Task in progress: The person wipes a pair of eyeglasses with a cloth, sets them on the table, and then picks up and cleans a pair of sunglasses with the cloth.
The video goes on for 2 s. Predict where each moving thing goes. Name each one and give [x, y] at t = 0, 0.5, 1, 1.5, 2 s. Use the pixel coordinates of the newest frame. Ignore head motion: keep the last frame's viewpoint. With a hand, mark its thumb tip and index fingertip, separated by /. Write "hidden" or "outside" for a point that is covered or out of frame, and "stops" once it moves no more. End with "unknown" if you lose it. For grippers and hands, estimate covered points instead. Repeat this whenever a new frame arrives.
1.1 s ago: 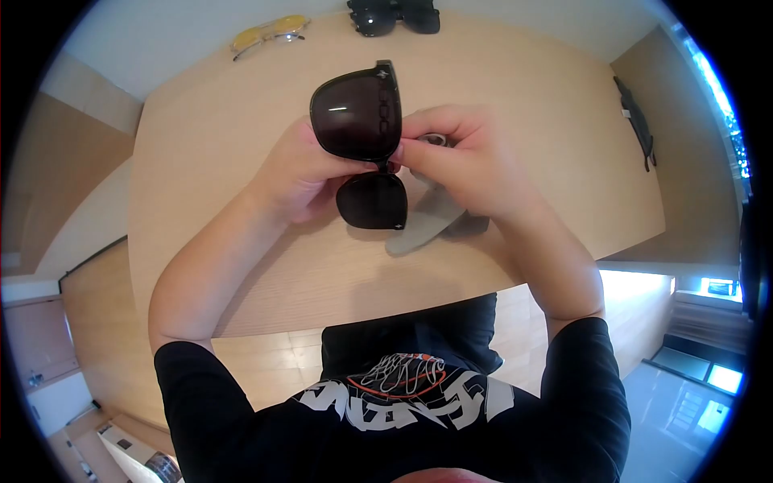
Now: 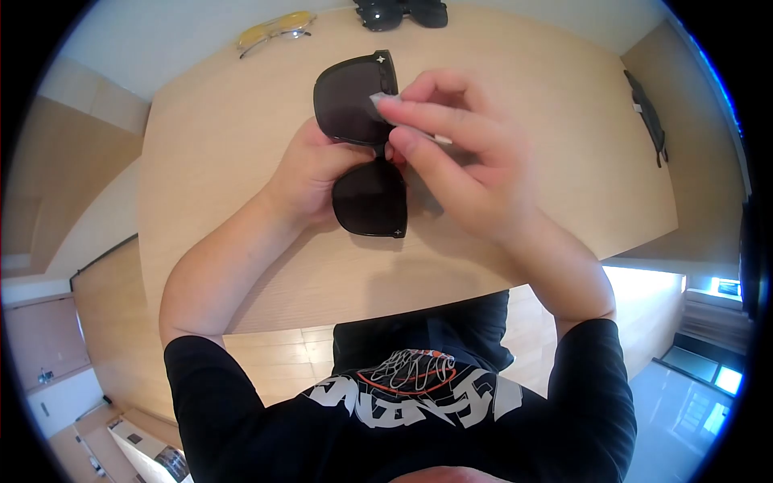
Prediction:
black sunglasses with star studs: [368, 147] [371, 150] [365, 147] [382, 162] [380, 155]
gray cleaning cloth: [423, 181] [432, 177] [423, 187] [434, 167] [434, 164]
left hand: [372, 152]/[390, 125] [375, 166]/[396, 133] [373, 157]/[390, 133] [381, 166]/[399, 146] [382, 169]/[407, 143]
right hand: [411, 134]/[394, 114] [409, 136]/[414, 95] [403, 146]/[411, 122] [422, 116]/[436, 100] [429, 123]/[444, 107]

